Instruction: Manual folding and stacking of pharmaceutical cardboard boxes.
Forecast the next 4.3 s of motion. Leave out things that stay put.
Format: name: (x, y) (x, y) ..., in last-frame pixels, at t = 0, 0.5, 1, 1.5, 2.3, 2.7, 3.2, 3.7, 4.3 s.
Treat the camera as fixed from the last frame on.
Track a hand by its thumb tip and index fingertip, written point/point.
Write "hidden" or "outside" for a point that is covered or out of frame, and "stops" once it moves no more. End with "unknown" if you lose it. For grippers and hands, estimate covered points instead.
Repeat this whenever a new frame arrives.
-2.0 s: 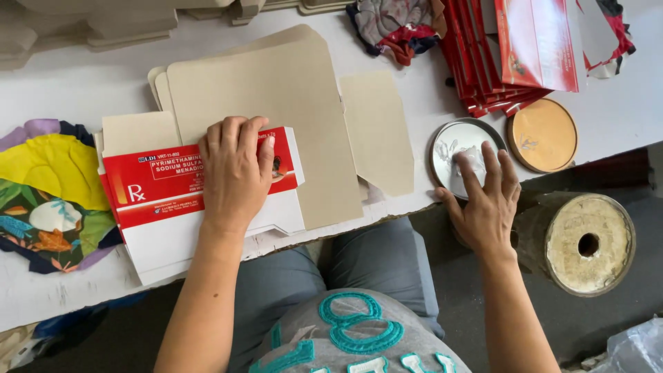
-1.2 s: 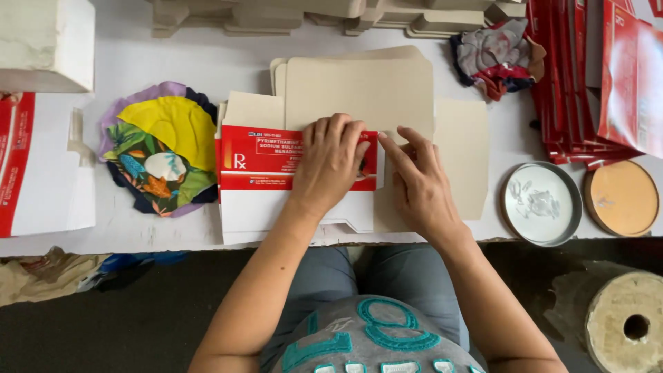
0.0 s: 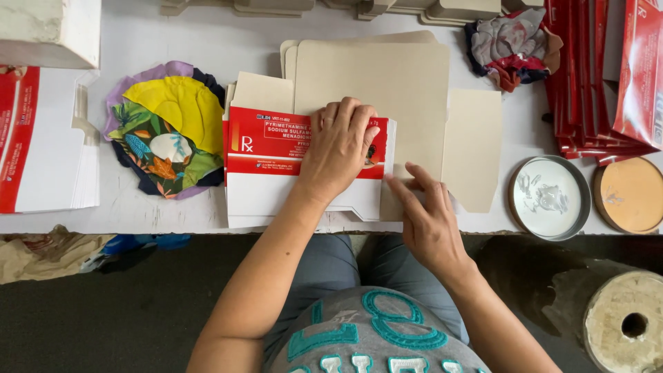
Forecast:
round yellow and floral cloth pad: (166, 130) (166, 130) (166, 130) (166, 130) (166, 130) (166, 130) (166, 130) (168, 123) (341, 148)
left hand: (378, 129)/(371, 114) (377, 128)/(370, 115) (372, 128)/(370, 119) (364, 130)/(364, 119) (323, 149)/(298, 112) (323, 153)/(299, 114) (314, 146)/(295, 105) (199, 120)/(179, 93) (378, 162)/(383, 117)
right hand: (411, 206)/(389, 176) (410, 205)/(389, 176) (505, 163)/(541, 125) (395, 153)/(399, 114) (363, 196)/(408, 104) (362, 202)/(407, 107) (398, 156)/(409, 109) (401, 156)/(412, 111) (403, 160)/(413, 115)

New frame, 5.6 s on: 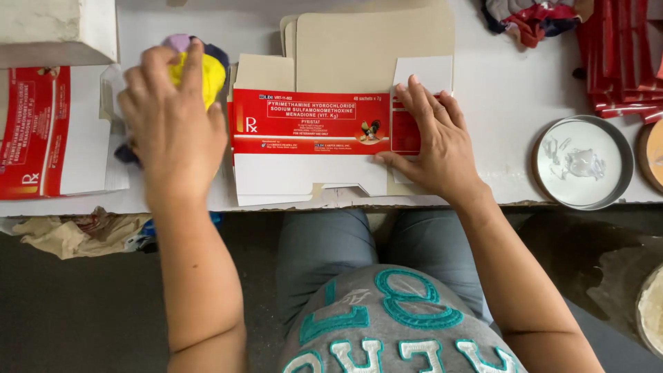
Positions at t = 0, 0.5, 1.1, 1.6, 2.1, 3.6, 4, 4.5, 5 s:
red and white printed carton: (340, 121) (336, 128) (318, 135) hidden hidden hidden hidden hidden hidden
stack of red and white folded cartons: hidden hidden (313, 8) (340, 128) (343, 130) (336, 130) stops
round yellow and floral cloth pad: (189, 88) (169, 106) stops
left hand: (222, 106)/(214, 55) (290, 118)/(278, 81) (171, 96)/(175, 56) (294, 107)/(283, 101) (300, 107)/(284, 102) (377, 103)/(361, 97) (375, 104)/(360, 98) (374, 104)/(359, 96) (369, 101)/(358, 96)
right hand: (375, 158)/(413, 79) (377, 156)/(404, 71) (402, 76)/(370, 36) (386, 139)/(398, 75) (373, 154)/(403, 74) (433, 150)/(431, 115) (404, 128)/(382, 96) (415, 182)/(387, 154) (457, 167)/(449, 139)

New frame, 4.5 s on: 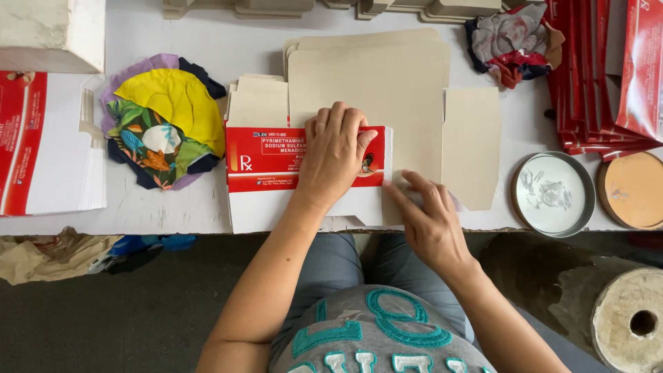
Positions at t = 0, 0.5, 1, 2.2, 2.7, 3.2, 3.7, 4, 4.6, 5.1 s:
stack of red and white folded cartons: (334, 155) (335, 155) (337, 156) (341, 155) (342, 158) (346, 157) (358, 185) (327, 217) (393, 148) (396, 146)
left hand: (377, 133)/(362, 124) (372, 130)/(360, 124) (371, 133)/(366, 129) (379, 143)/(363, 126) (391, 153)/(381, 116) (348, 192)/(345, 165) (274, 204)/(227, 165) (242, 255)/(234, 237) (252, 219)/(221, 161) (261, 213)/(232, 142)
right hand: (413, 210)/(388, 182) (454, 197)/(449, 171) (405, 164)/(426, 115) (367, 199)/(403, 119) (387, 182)/(407, 119) (416, 160)/(437, 113) (431, 161)/(480, 94) (401, 192)/(441, 119) (461, 176)/(465, 163) (459, 167)/(461, 162)

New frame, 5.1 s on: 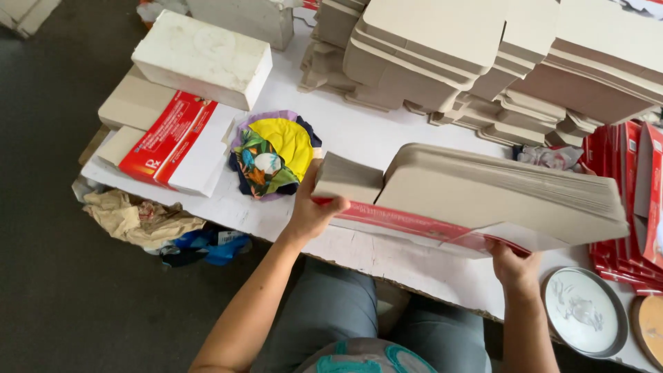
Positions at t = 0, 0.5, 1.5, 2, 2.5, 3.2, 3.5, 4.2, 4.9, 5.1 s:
stack of red and white folded cartons: (445, 202) (441, 217) (407, 203) (406, 204) (410, 201) (411, 205) (412, 204) (446, 210) (419, 234) (399, 251)
crumpled gray and red rag: (549, 157) (549, 157) (549, 157) (549, 157) (549, 157) (554, 155) (561, 155) (536, 165) stops
left hand: (344, 215)/(333, 169) (332, 217)/(334, 178) (355, 174)/(354, 160) (377, 186)/(368, 177) (380, 185)/(372, 174) (381, 189)/(374, 178) (382, 188)/(373, 178) (374, 194)/(360, 163) (344, 247)/(317, 219) (326, 268)/(314, 260)
right hand: (493, 240)/(495, 236) (495, 249)/(514, 227) (454, 197)/(520, 173) (423, 220)/(475, 175) (459, 205)/(499, 170) (536, 171)/(545, 171) (539, 176)/(560, 171) (520, 222)/(545, 206) (493, 224)/(513, 196) (470, 233)/(490, 202)

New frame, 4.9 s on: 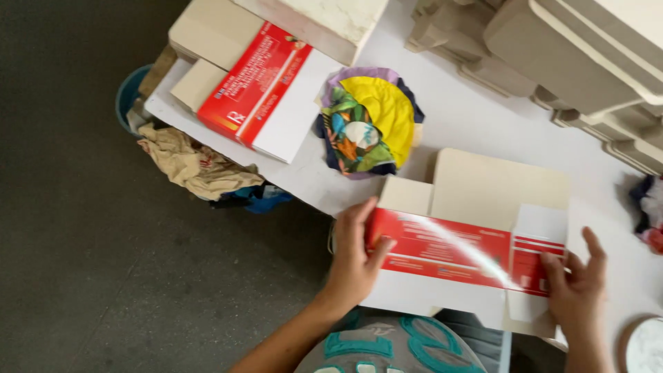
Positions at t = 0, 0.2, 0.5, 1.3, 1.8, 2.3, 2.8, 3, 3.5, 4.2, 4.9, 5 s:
stack of red and white folded cartons: (471, 249) (438, 256) (443, 260) (446, 234) (343, 241) (351, 242) (352, 247) (349, 250) (342, 244) (268, 32) (254, 47) (250, 43)
white rectangular block: (316, 21) (316, 21) (316, 21) (316, 21) (316, 21) outside (428, 106) (470, 149) (438, 141) stops
left hand: (390, 242)/(370, 202) (359, 253)/(345, 236) (360, 275)/(348, 241) (356, 277)/(336, 237) (284, 275)/(280, 272) (285, 275)/(281, 271) (285, 272)/(284, 268) (283, 272)/(279, 265) (279, 268)/(271, 256) (183, 110)/(155, 95) (189, 110)/(124, 96) (189, 111)/(145, 87)
right hand: (548, 259)/(585, 237) (524, 264)/(562, 239) (536, 282)/(580, 246) (530, 275)/(540, 245) (394, 184)/(392, 101) (292, 38)/outside (406, 147)/(448, 36) (440, 177)/(491, 85) (406, 240)/(435, 178) outside outside outside

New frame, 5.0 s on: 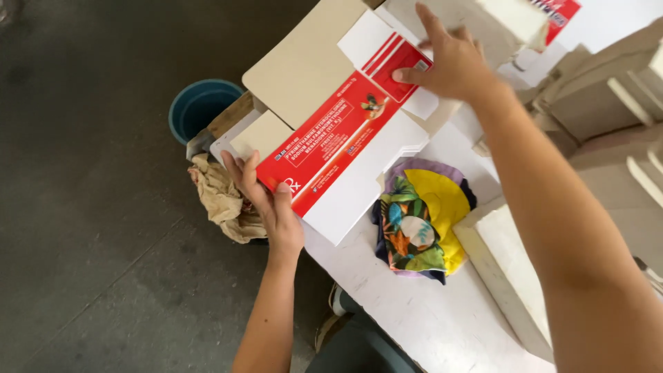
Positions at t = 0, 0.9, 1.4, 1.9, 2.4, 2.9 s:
stack of red and white folded cartons: (342, 119) (342, 135) (327, 140) (333, 139) (337, 112) (337, 112)
white rectangular block: (502, 269) (538, 287) (446, 97) (400, 56) (395, 29) (395, 29)
left hand: (280, 183)/(247, 152) (282, 197)/(246, 160) (282, 197)/(252, 160) (272, 197)/(234, 161) (248, 191)/(230, 153) (420, 268)/(419, 249)
right hand: (400, 85)/(422, 7) (494, 304)/(553, 231) (413, 155)/(466, 34) (372, 103)/outside (561, 308)/(566, 310) (545, 335)/(548, 338)

